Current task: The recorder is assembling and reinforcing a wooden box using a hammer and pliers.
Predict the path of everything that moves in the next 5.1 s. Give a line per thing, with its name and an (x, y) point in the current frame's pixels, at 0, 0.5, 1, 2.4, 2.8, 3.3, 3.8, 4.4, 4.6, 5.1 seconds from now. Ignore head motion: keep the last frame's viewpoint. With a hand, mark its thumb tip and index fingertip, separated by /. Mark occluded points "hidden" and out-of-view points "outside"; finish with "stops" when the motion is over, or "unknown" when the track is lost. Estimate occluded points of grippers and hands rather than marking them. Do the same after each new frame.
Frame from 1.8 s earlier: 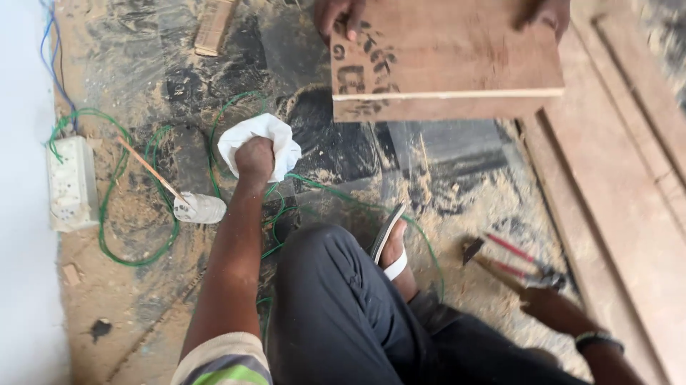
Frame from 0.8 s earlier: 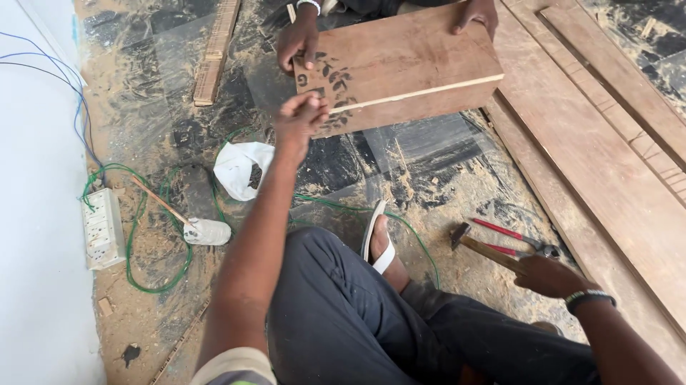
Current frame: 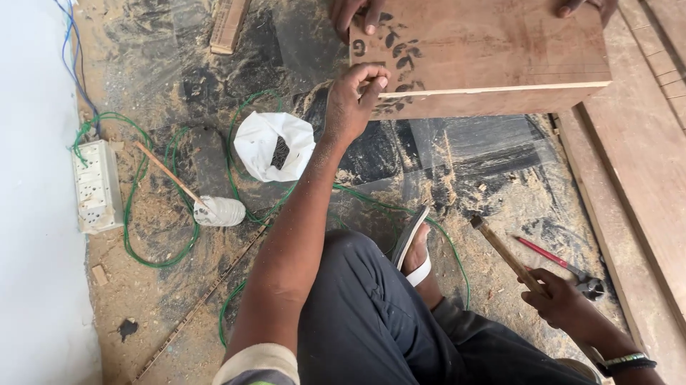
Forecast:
hammer with wooden handle: (504, 250) (493, 264) (489, 258) (491, 266) (494, 271) (498, 261) (484, 208) (419, 111) (430, 94) (421, 117)
left hand: (384, 76)/(384, 75) (277, 131)/(276, 133) (281, 141)/(282, 143) (398, 69)/(396, 56) (384, 77)/(385, 73) (390, 82)/(389, 83) (393, 87)/(390, 85) stops
right hand: (518, 292)/(523, 285) (521, 302)/(524, 296) (513, 298)/(517, 290) (517, 306)/(522, 296) (521, 309)/(524, 298) (515, 302)/(521, 297) (491, 234)/(479, 231) (425, 147)/(429, 124) (426, 130)/(427, 101) (426, 150)/(423, 137)

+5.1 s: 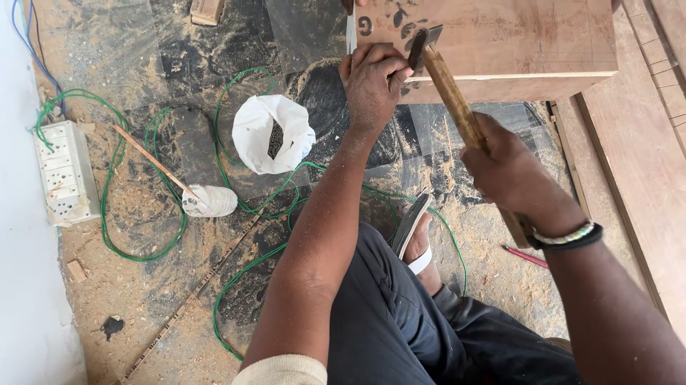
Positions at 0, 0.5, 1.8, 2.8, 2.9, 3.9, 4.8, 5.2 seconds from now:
hammer with wooden handle: (461, 112) (476, 95) (477, 84) (503, 72) (441, 111) (470, 91) (484, 78) (492, 82)
plywood box with leaf print: (485, 47) (485, 47) (462, 49) (478, 44) (479, 44) (489, 41) (467, 41) (473, 36)
left hand: (413, 70)/(407, 67) (412, 71)/(410, 67) (377, 63)/(366, 83) (376, 61)/(369, 81) (377, 61)/(367, 79) (384, 67)/(373, 84) (379, 66)/(374, 82) (381, 62)/(370, 80)
right hand: (466, 152)/(461, 134) (470, 142)/(461, 124) (466, 132)/(466, 134) (480, 109)/(484, 79) (460, 130)/(459, 107) (468, 135)/(465, 130) (468, 123)/(471, 105) (482, 133)/(482, 110)

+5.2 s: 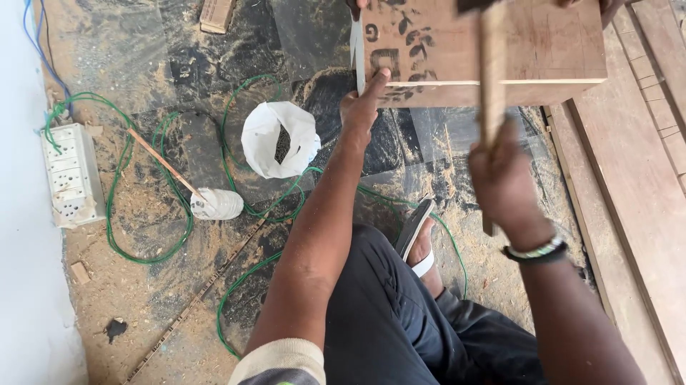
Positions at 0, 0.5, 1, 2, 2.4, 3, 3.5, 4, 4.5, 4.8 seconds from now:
hammer with wooden handle: (492, 91) (516, 228) (493, 233) (498, 243) (492, 244) (484, 245) (472, 242) stops
plywood box with leaf print: (469, 49) (501, 57) (551, 74) (453, 50) (470, 43) (516, 58) (560, 35) stops
left hand: (383, 75)/(372, 92) (391, 78)/(352, 69) (387, 94)/(366, 77) (399, 97)/(378, 91) (390, 96)/(377, 92) (385, 93)/(375, 92) (266, 106)/(266, 123) (266, 136)/(263, 135) (261, 136)/(256, 137) (270, 131)/(259, 131)
right hand: (485, 139)/(484, 118) (527, 261)/(527, 253) (506, 271)/(513, 247) (508, 281)/(518, 274) (501, 281)/(512, 268) (495, 279)/(506, 266) (482, 275)/(492, 263) (483, 274)/(488, 263) (482, 270)/(488, 262) (481, 266)/(488, 256)

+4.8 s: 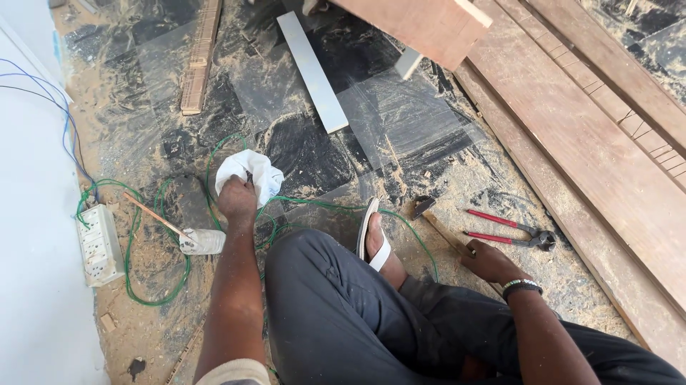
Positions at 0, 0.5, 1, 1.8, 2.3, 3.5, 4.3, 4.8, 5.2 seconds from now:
hammer with wooden handle: (448, 234) (448, 231) (449, 226) (445, 237) (448, 237) (448, 239) (446, 239) (448, 238) (437, 213)
left hand: (250, 184)/(241, 186) (282, 148)/(279, 146) (362, 147)/(359, 150) (370, 135)/(369, 131) (350, 137)/(354, 138) (341, 140)/(341, 138) (367, 155)/(365, 153) (360, 149)/(358, 148) (363, 149)/(362, 147)
right hand: (460, 259)/(470, 250) (460, 257)/(470, 246) (465, 247)/(473, 239) (461, 258)/(471, 248) (464, 261)/(474, 251) (461, 262)/(472, 252) (460, 262)/(470, 252) (462, 263)/(472, 251) (432, 234)/(431, 234)

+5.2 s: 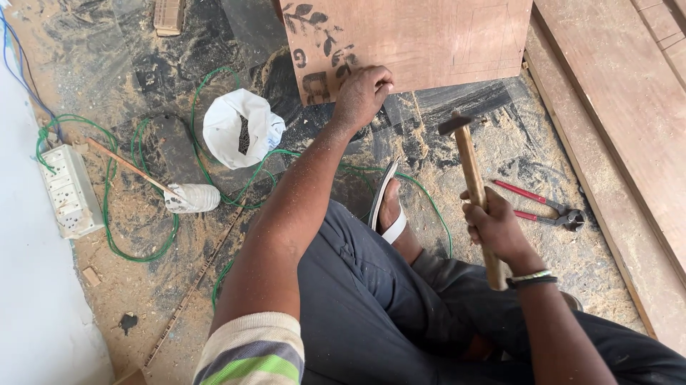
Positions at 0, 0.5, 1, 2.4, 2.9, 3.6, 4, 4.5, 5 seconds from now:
hammer with wooden handle: (474, 182) (454, 148) (437, 147) (495, 163) (468, 172) (441, 106) (446, 86) (444, 65) (456, 60)
plywood box with leaf print: (409, 43) (409, 43) (409, 43) (409, 43) (426, 48) (404, 51) stops
left hand: (391, 86)/(389, 84) (384, 94)/(386, 91) (387, 99)/(386, 91) (385, 112)/(387, 97) (407, 104)/(401, 101) (388, 52)/(384, 56) (388, 47)/(380, 45) stops
right hand: (463, 208)/(461, 205) (453, 181)/(442, 171) (439, 176)/(437, 166) (488, 192)/(485, 182) (463, 202)/(460, 190) (443, 137)/(439, 133) (452, 105)/(447, 107) (448, 84)/(443, 85) (454, 82)/(445, 77)

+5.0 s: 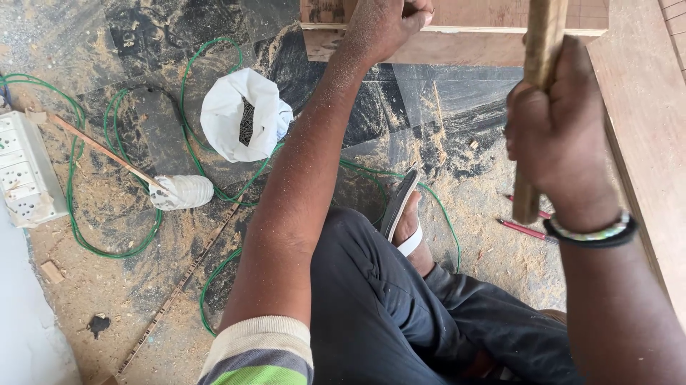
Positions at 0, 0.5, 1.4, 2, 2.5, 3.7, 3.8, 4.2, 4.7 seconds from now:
hammer with wooden handle: (540, 64) (518, 91) (630, 80) (586, 56) (531, 59) (603, 30) (596, 31) (610, 24) (597, 24)
plywood box with leaf print: (454, 30) (454, 30) (463, 24) (459, 21) (462, 17) (461, 9) stops
left hand: (429, 15)/(421, 14) (389, 6)/(371, 9) (394, 12)/(361, 16) (396, 9)/(364, 13) (397, 6)/(369, 12) outside stops
right hand: (529, 91)/(520, 82) (513, 114)/(498, 85) (639, 42)/(587, 89) (628, 33)/(565, 72) (518, 94)/(517, 83) (566, 44)/(555, 44) (568, 35)/(553, 47) (580, 42)/(560, 11) (566, 41)/(553, 10)

